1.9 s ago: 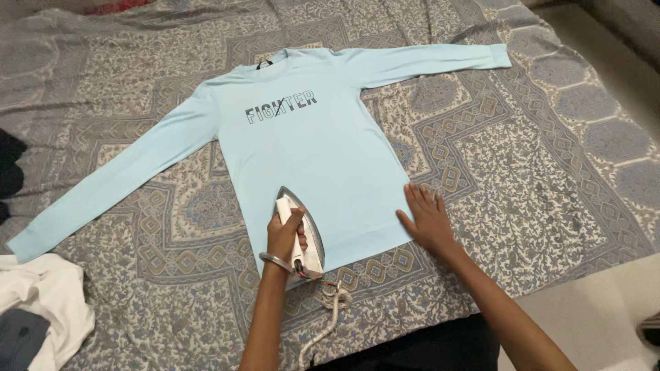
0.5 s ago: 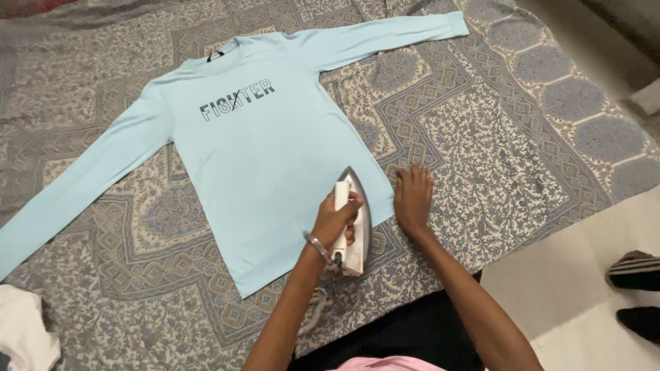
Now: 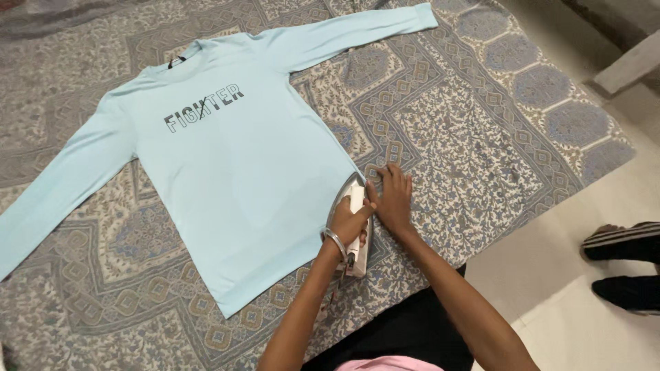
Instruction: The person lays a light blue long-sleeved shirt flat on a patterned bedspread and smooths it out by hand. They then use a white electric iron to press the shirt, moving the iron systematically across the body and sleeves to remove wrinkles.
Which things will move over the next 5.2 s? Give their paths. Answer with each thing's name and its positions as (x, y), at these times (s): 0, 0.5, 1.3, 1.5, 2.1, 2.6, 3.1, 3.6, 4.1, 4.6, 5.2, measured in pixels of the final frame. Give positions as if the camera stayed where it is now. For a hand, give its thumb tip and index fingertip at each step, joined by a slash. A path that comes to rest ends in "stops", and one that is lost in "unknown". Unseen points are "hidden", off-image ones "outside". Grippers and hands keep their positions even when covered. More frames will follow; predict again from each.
white electric iron: (354, 225) (337, 233) (263, 275) (234, 288) (198, 303) (192, 313) (203, 306) (167, 320) (224, 270) (221, 272) (197, 249)
left hand: (375, 205)/(365, 207) (356, 215)/(347, 219) (267, 255)/(258, 249) (230, 265)/(220, 263) (188, 283)/(188, 278) (184, 291)/(182, 286) (196, 284)/(201, 283) (171, 293)/(169, 299) (219, 242)/(221, 241) (224, 251)/(216, 255) (205, 233)/(194, 237)
right hand: (370, 186)/(380, 172) (367, 186)/(376, 169) (359, 192)/(374, 173) (358, 193)/(374, 173) (255, 313)/(241, 291) (261, 321)/(239, 301) (260, 311)/(252, 282) (261, 309)/(253, 284) (271, 284)/(268, 256) (266, 256)/(270, 225) (232, 291)/(229, 263)

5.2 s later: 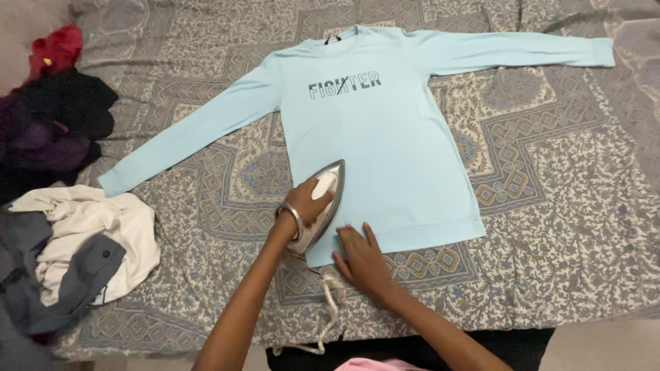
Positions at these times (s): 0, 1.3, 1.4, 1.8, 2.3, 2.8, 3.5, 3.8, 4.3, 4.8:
white electric iron: (320, 205) (325, 178) (314, 168) (326, 177) (310, 159) (317, 162) (308, 135) (313, 137) (302, 123) (304, 109)
left hand: (332, 194)/(320, 194) (327, 170)/(316, 158) (320, 155)/(304, 148) (327, 176)/(323, 159) (314, 140)/(292, 134) (311, 162)/(309, 132) (302, 129)/(289, 104) (303, 132)/(300, 104) (300, 118)/(285, 96) (304, 98)/(287, 88)
right hand: (335, 252)/(340, 228) (333, 255)/(333, 226) (333, 254)/(334, 225) (333, 254)/(334, 225) (333, 252)/(333, 224) (341, 188)/(341, 165) (342, 191)/(339, 169) unknown

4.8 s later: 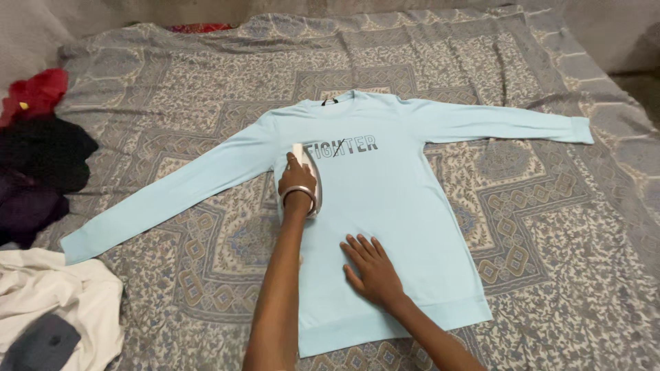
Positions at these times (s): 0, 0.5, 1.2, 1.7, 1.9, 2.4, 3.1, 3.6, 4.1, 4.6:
white electric iron: (304, 178) (312, 176) (309, 158) (306, 147) (300, 137) (307, 145) (300, 145) (297, 133) (303, 141) (296, 149)
left hand: (306, 168)/(288, 156) (309, 167)/(303, 147) (305, 147)/(296, 132) (302, 136)/(293, 121) (300, 125)/(286, 116) (307, 136)/(296, 123) (302, 133)/(288, 123) (297, 121)/(282, 112) (301, 130)/(287, 119) (297, 139)/(283, 127)

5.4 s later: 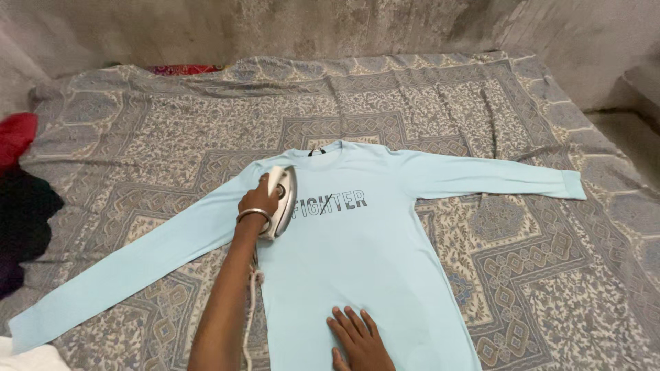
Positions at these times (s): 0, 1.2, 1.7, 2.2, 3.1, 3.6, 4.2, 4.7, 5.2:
white electric iron: (278, 200) (271, 189) (285, 206) (271, 183) (269, 198) (269, 190) (275, 208) (264, 191) (359, 230)
left hand: (278, 191)/(267, 176) (271, 177)/(257, 165) (282, 195)/(272, 177) (270, 171)/(256, 159) (265, 188)/(251, 172) (265, 179)/(251, 167) (273, 195)/(262, 179) (263, 179)/(249, 168) (354, 222)/(356, 205)
right hand: (338, 351)/(334, 320) (336, 360)/(330, 327) (334, 358)/(329, 325) (332, 359)/(328, 326) (331, 363)/(326, 327) (276, 275)/(283, 242) (283, 274)/(284, 242) (281, 278)/(283, 246) (285, 277)/(283, 267)

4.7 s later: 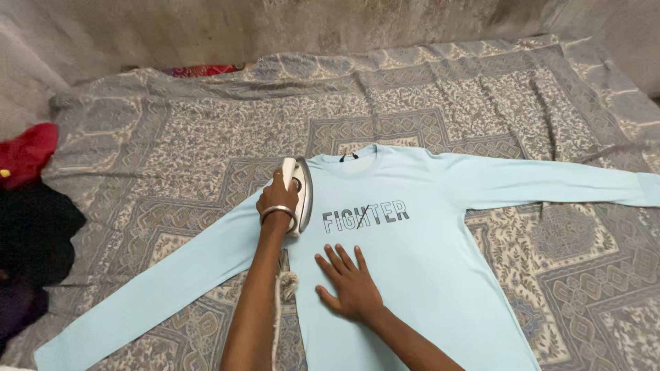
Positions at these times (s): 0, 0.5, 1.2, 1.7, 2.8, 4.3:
white electric iron: (296, 195) (403, 237) (416, 248) (413, 210) (399, 167) (437, 263)
left hand: (294, 183)/(278, 171) (397, 229)/(398, 209) (415, 256)/(402, 226) (410, 222)/(399, 195) (404, 174)/(388, 155) (442, 261)/(420, 243)
right hand: (320, 289)/(319, 255) (323, 288)/(320, 276) (387, 328)/(375, 294) (415, 339)/(401, 301) (415, 332)/(401, 294) outside/(473, 342)

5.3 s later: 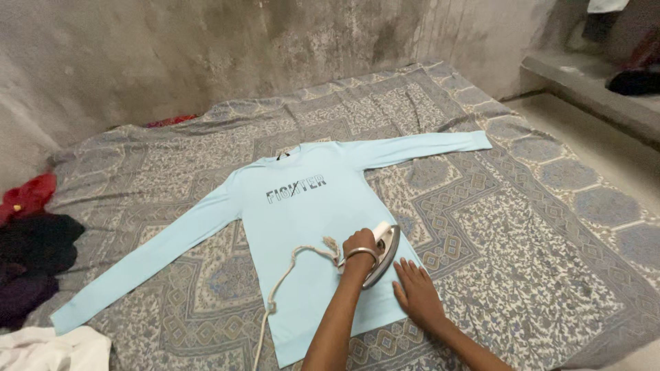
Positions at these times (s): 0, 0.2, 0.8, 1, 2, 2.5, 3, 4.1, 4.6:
white electric iron: (379, 253) (378, 253) (353, 207) (354, 207) (363, 303) (277, 252) (314, 274) (335, 244) (350, 278)
left hand: (381, 248)/(367, 239) (381, 249)/(367, 239) (354, 201)/(343, 199) (355, 201)/(345, 200) (360, 301)/(355, 288) (278, 251)/(268, 243) (314, 275)/(305, 265) (338, 235)/(328, 231) (347, 274)/(344, 265)
right hand: (394, 282)/(397, 260) (394, 282)/(398, 260) (396, 279)/(399, 258) (395, 278)/(399, 258) (415, 275)/(421, 254) (384, 289)/(384, 265) (388, 283)/(390, 263) (406, 291)/(418, 266) (413, 291)/(418, 269)

